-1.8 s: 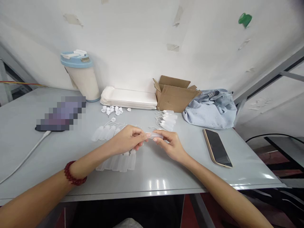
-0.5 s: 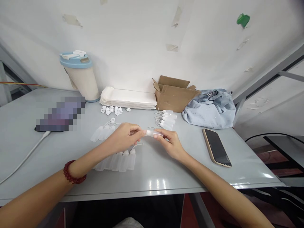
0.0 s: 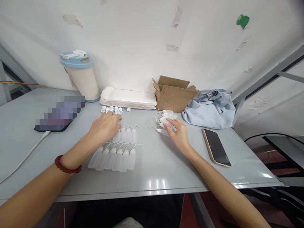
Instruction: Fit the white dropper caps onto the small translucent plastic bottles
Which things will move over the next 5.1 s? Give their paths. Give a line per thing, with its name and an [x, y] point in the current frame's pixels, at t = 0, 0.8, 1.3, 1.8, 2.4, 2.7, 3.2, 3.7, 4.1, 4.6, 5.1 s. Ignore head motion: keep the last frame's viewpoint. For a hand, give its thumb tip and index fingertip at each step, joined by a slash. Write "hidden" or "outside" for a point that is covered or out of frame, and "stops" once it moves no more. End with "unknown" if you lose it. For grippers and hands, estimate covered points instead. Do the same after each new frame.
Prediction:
small translucent plastic bottle: [132, 160] [132, 160] [132, 160] [133, 161] [144, 147] [145, 147] [147, 144] [149, 144] [149, 141] stops
white dropper cap: hidden hidden [125, 120] [129, 121] [136, 126] [142, 130] [146, 133] stops
left hand: [119, 123]/[121, 120] [112, 120]/[116, 119] [126, 122]/[128, 118] [131, 123]/[132, 120] [138, 129]/[138, 124] [145, 131]/[144, 128] [147, 132]/[147, 131] [148, 134]/[148, 134] [147, 134]/[147, 131] [149, 134]/[148, 131] [149, 136]/[149, 133]
right hand: [165, 123]/[164, 120] [165, 125]/[165, 119] [139, 165]/[134, 154] [135, 177]/[131, 161] [139, 160]/[141, 151] [143, 157]/[142, 152] [148, 152]/[145, 152] [149, 150]/[147, 151] [153, 148]/[149, 150] stops

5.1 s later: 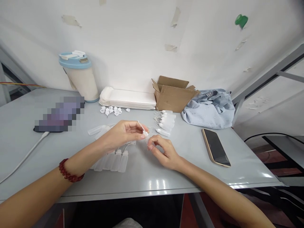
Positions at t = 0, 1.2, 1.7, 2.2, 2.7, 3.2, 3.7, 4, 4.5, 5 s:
left hand: [148, 136]/[148, 133] [148, 137]/[149, 136] [148, 136]/[148, 136] [148, 136]/[147, 137] [147, 136]/[140, 145] [148, 138]/[147, 140] [150, 136]/[145, 145] [147, 136]/[140, 145] [149, 136]/[147, 142] [147, 135]/[139, 146]
right hand: [152, 146]/[149, 149] [151, 146]/[149, 149] [152, 146]/[150, 149] [151, 146]/[149, 148] [152, 144]/[151, 147] [155, 136]/[155, 138] [155, 134]/[155, 136] [150, 140]/[149, 136] [155, 135]/[151, 135] [149, 143]/[151, 137]

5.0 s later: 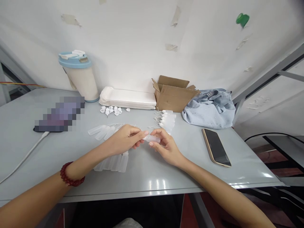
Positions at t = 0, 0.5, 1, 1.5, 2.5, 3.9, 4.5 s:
small translucent plastic bottle: [153, 139] [154, 139] [155, 140] [153, 138] [171, 126] [162, 132] hidden
white dropper cap: [146, 136] [148, 139] [148, 140] [148, 138] [164, 123] [158, 128] hidden
left hand: [147, 135]/[139, 146] [151, 140]/[142, 147] [151, 143]/[147, 145] [151, 140]/[139, 150] [122, 121]/[124, 118] [116, 116]/[120, 116] [116, 118]/[120, 117]
right hand: [150, 143]/[151, 137] [152, 139]/[151, 140] [155, 133]/[157, 143] [155, 135]/[153, 140] [168, 124]/[172, 124] [157, 132]/[157, 129] [141, 145]/[136, 139]

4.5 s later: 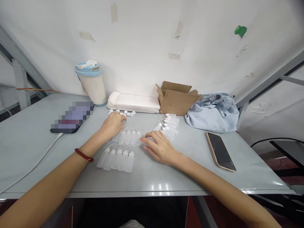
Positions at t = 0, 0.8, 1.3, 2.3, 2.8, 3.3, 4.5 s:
small translucent plastic bottle: [138, 138] [148, 133] [151, 136] [152, 139] [153, 137] [153, 139] [156, 140]
white dropper cap: hidden [131, 118] [143, 130] [148, 136] [149, 135] [149, 137] [150, 137]
left hand: [122, 121]/[125, 120] [134, 119]/[131, 122] [149, 133]/[148, 132] [151, 135]/[148, 142] [152, 137]/[150, 137] [152, 135]/[149, 140] [153, 138]/[148, 147]
right hand: [146, 146]/[141, 141] [147, 142]/[145, 139] [155, 147]/[152, 149] [158, 142]/[156, 146] [158, 138]/[157, 140] stops

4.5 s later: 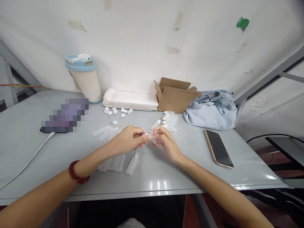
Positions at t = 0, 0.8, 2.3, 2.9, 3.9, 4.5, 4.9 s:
small translucent plastic bottle: [154, 138] [151, 135] [150, 136] [150, 137] [154, 138] [152, 137] [156, 128]
white dropper cap: [148, 136] [146, 135] [145, 135] [145, 136] [148, 138] [148, 135] [149, 126]
left hand: [152, 137]/[147, 145] [149, 132]/[143, 143] [150, 137]/[145, 143] [151, 139]/[147, 142] [149, 139]/[144, 145] [150, 134]/[143, 144] [132, 118]/[133, 120]
right hand: [156, 135]/[156, 136] [152, 135]/[148, 133] [151, 134]/[147, 136] [151, 134]/[149, 136] [150, 129]/[154, 134] [151, 130]/[153, 134] [154, 130]/[154, 127]

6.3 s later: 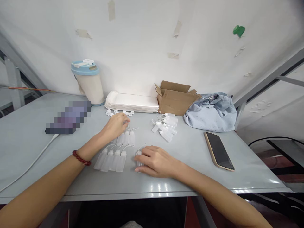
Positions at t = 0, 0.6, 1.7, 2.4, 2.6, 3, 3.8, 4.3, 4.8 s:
small translucent plastic bottle: [139, 159] [141, 146] [148, 144] [145, 144] [145, 143] [147, 141] stops
white dropper cap: [126, 122] [138, 129] hidden [133, 134] [135, 137] [135, 137] [134, 137] [135, 137] [141, 134]
left hand: [127, 122]/[130, 124] [139, 129]/[141, 129] [131, 150]/[133, 155] [143, 134]/[143, 137] [143, 136]/[144, 140] [144, 136]/[146, 138] [145, 135]/[145, 137] [146, 135]/[147, 140] [148, 136]/[145, 138]
right hand: [135, 172]/[136, 161] [143, 150]/[139, 149] [147, 146]/[145, 143] [145, 149]/[144, 141] [144, 149]/[144, 140] [145, 145]/[147, 136] stops

